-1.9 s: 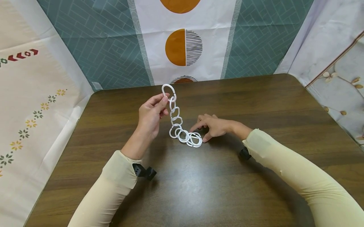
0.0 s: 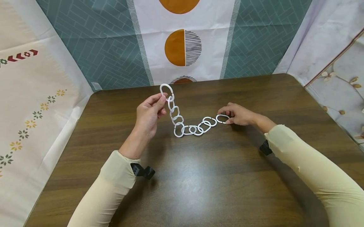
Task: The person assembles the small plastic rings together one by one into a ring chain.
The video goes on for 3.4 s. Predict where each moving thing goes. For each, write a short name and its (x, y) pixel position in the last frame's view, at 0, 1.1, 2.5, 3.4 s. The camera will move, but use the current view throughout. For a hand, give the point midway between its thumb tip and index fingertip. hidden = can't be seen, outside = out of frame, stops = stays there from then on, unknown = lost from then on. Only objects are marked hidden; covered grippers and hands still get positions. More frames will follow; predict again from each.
white plastic ring chain: (179, 126) (179, 127) (187, 128) (187, 128)
white plastic C-shaped ring: (222, 119) (219, 114) (198, 107) (193, 114)
left hand: (164, 95) (170, 101) (184, 110) (185, 110)
right hand: (221, 119) (215, 114) (195, 105) (190, 113)

